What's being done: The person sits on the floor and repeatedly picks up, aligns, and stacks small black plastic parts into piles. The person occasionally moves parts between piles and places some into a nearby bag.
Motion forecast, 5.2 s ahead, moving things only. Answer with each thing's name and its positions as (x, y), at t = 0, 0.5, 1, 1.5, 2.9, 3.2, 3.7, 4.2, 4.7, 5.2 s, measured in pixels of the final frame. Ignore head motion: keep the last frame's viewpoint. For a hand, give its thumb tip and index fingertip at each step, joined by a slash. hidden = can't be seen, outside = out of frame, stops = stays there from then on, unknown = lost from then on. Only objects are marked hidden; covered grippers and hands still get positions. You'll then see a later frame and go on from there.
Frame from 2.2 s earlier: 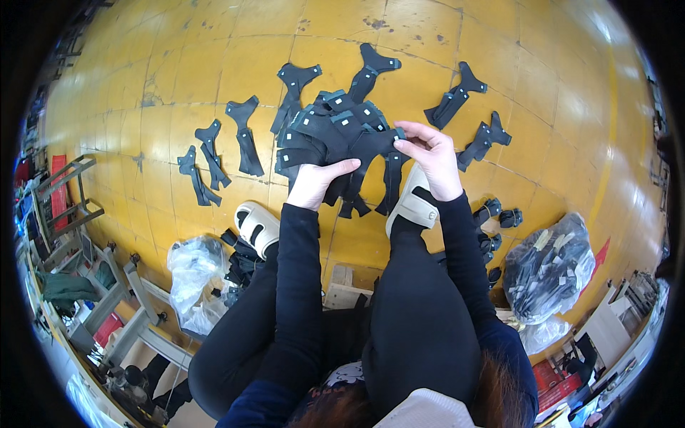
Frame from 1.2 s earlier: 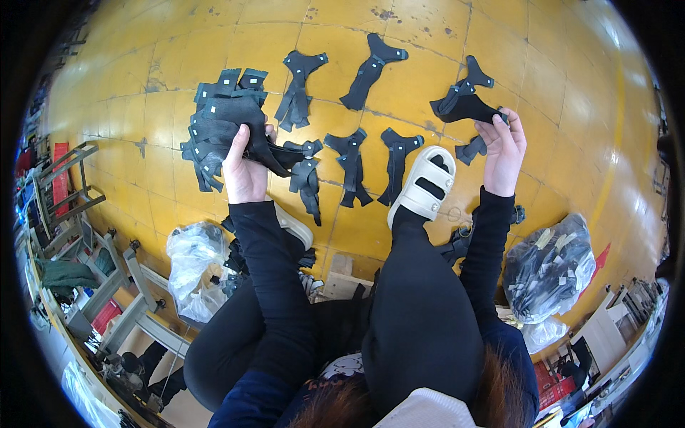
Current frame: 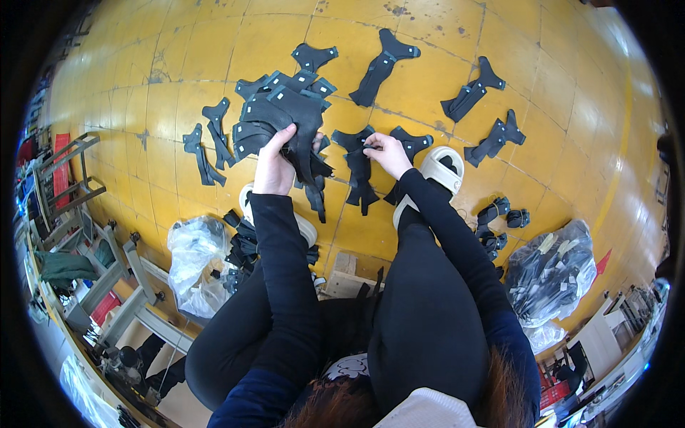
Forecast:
bunch of black cut pieces: (284, 112) (304, 120) (296, 117) (296, 118) (314, 118) (271, 122) (239, 122) (253, 119) (313, 111) (298, 107)
black Y-shaped piece: (359, 152) (358, 148) (358, 154) (351, 175) (345, 167) (353, 225) (357, 154) (360, 148) stops
left hand: (291, 127)/(302, 117) (320, 137)/(316, 121) (312, 133)/(314, 125) (304, 137)/(310, 129) (332, 127)/(343, 124) (258, 121)/(279, 108) (234, 120)/(250, 107) (245, 123)/(260, 107) (314, 120)/(313, 110) (308, 121)/(302, 107)
right hand: (366, 150)/(367, 144) (384, 111)/(379, 106) (364, 161)/(359, 147) (364, 176)/(363, 170) (367, 161)/(368, 158) (361, 225)/(352, 217) (365, 149)/(363, 141) (410, 121)/(407, 115) (401, 118)/(395, 110) (410, 118)/(403, 110)

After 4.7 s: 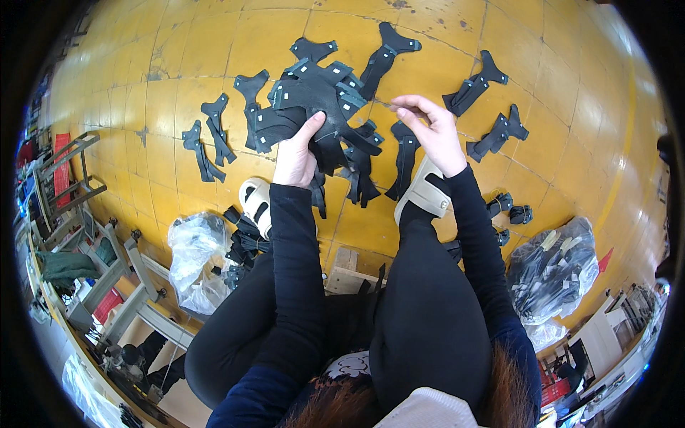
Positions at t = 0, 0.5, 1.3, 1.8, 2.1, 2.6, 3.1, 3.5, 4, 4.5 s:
bunch of black cut pieces: (312, 105) (297, 101) (352, 109) (270, 103) (212, 121) (262, 105) (303, 95) (347, 99) (356, 101) (370, 113)
black Y-shaped piece: hidden hidden (382, 106) (419, 101) (318, 174) (310, 172) (343, 157) stops
black Y-shaped pieces with tags: hidden hidden hidden hidden hidden hidden hidden (393, 119) (432, 133) (488, 107)
left hand: (313, 114)/(312, 105) (307, 116)/(301, 102) (378, 133)/(374, 114) (276, 112)/(287, 97) (212, 127)/(218, 108) (270, 117)/(269, 102) (324, 121)/(314, 99) (362, 116)/(356, 96) (382, 135)/(375, 106) (395, 149)/(389, 129)
right hand: (402, 112)/(396, 104) (412, 112)/(405, 104) (392, 120)/(401, 108) (425, 114)/(425, 111) (338, 173)/(336, 172) (319, 169)/(321, 168) (407, 94)/(398, 91) (401, 131)/(408, 123) (450, 137)/(455, 125) (505, 113)/(510, 105)

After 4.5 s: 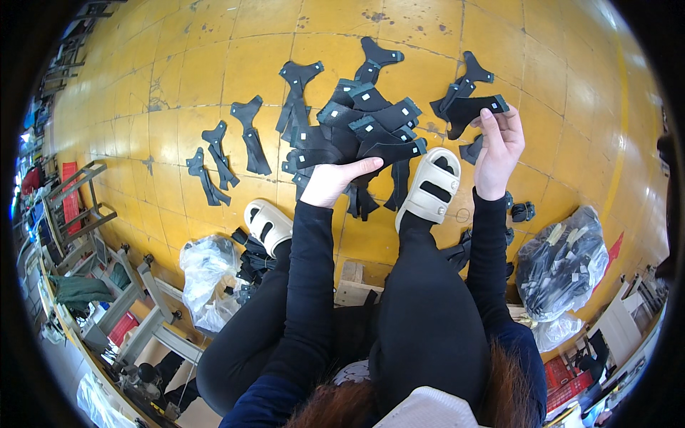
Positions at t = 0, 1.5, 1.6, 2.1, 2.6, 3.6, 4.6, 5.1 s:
bunch of black cut pieces: (353, 131) (393, 165) (395, 165) (275, 123) (245, 134) (252, 137) (361, 129) (361, 128)
black Y-shaped pieces with tags: (468, 109) (499, 109) (521, 120) (542, 125) (491, 132) (405, 153) (397, 170) (397, 170)
left hand: (380, 162)/(374, 143) (398, 205)/(390, 204) (399, 205)/(387, 206) (287, 137)/(287, 128) (253, 141)/(256, 132) (265, 144)/(266, 137) (382, 161)/(380, 155) (370, 147)/(373, 135)
right hand: (485, 112)/(490, 103) (511, 116)/(509, 110) (542, 127)/(538, 119) (555, 122)/(575, 121) (491, 140)/(495, 104) (416, 154)/(420, 140) (411, 156)/(411, 140) (407, 162)/(408, 152)

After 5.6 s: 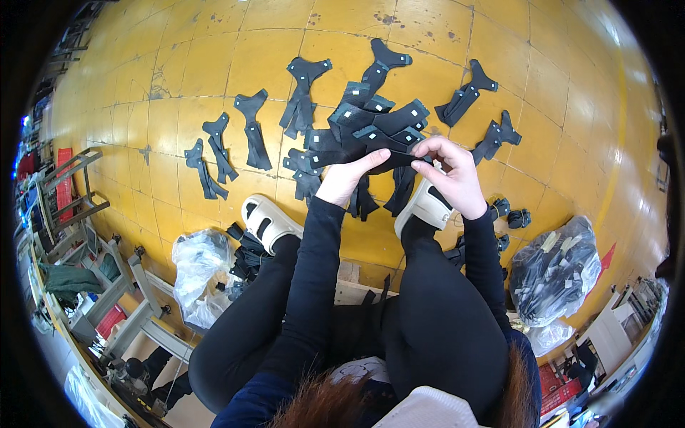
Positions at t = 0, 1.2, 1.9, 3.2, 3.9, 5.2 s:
bunch of black cut pieces: (364, 131) (384, 149) (209, 156) (316, 133) (347, 129) (340, 137)
black Y-shaped piece: (400, 158) (424, 87) (297, 89) (301, 79) stops
black long-tailed pieces: hidden hidden hidden (340, 108) (380, 109) (383, 112)
left hand: (385, 154)/(383, 137) (402, 173)/(403, 163) (224, 164)/(226, 155) (337, 155)/(336, 133) (366, 160)/(361, 135) (366, 160)/(367, 143)
right hand: (417, 165)/(419, 154) (433, 102)/(441, 93) (277, 70)/(275, 66) (382, 82)/(367, 76) (409, 92)/(410, 75) (406, 110)/(401, 91)

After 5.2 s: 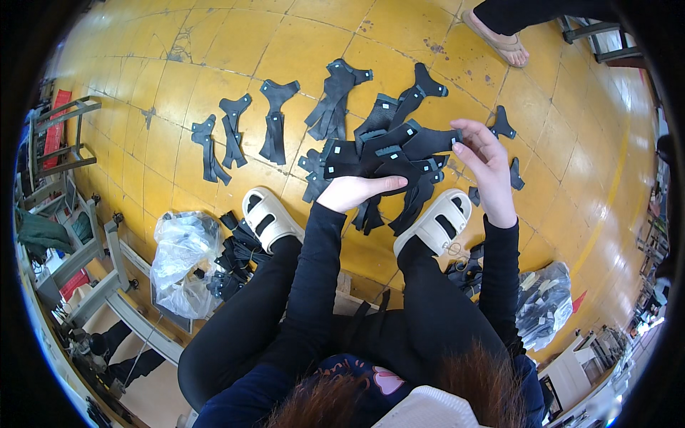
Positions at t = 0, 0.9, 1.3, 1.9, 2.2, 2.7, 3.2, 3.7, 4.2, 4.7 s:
bunch of black cut pieces: (380, 153) (411, 181) (421, 205) (427, 195) (428, 192) (432, 185) (372, 186) (164, 199) (356, 191) (465, 202)
black long-tailed pieces: (428, 141) (494, 85) (389, 164) (398, 140) (429, 128) (555, 109) (324, 66) (203, 138) stops
left hand: (403, 182)/(402, 165) (414, 213)/(407, 191) (416, 229)/(398, 221) (417, 218)/(422, 197) (414, 216)/(420, 194) (418, 213)/(417, 198) (340, 227)/(353, 181) (197, 244)/(177, 181) (329, 244)/(339, 214) (446, 224)/(446, 211)
right hand: (454, 147)/(452, 128) (517, 84)/(516, 73) (393, 179)/(393, 172) (407, 155)/(411, 143) (439, 143)/(442, 133) (586, 115)/(583, 105) (312, 72)/(297, 55) (198, 132)/(190, 109) (317, 84)/(313, 129) (497, 94)/(479, 97)

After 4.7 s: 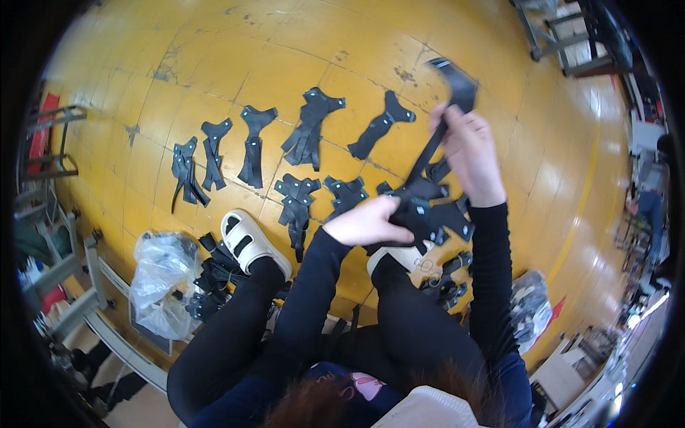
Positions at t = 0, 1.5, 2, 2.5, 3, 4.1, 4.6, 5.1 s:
bunch of black cut pieces: (428, 217) (393, 165) (394, 178) (383, 154) (373, 153) (410, 218) (404, 210) (383, 182)
black long-tailed piece: hidden hidden hidden (394, 183) (401, 190) (534, 157) (548, 173) (486, 191)
left hand: (411, 238)/(411, 227) (404, 204)/(402, 194) (397, 212)/(397, 189) (395, 203)/(395, 184) (386, 187)/(383, 167) (406, 241)/(412, 225) (394, 234)/(399, 220) (377, 202)/(378, 188)
right hand: (452, 115)/(436, 119) (436, 191)/(438, 180) (472, 161)/(474, 143) (413, 199)/(421, 186) (418, 205)/(422, 192) (559, 171)/(560, 171) (567, 184)/(581, 184) (502, 193)/(507, 179)

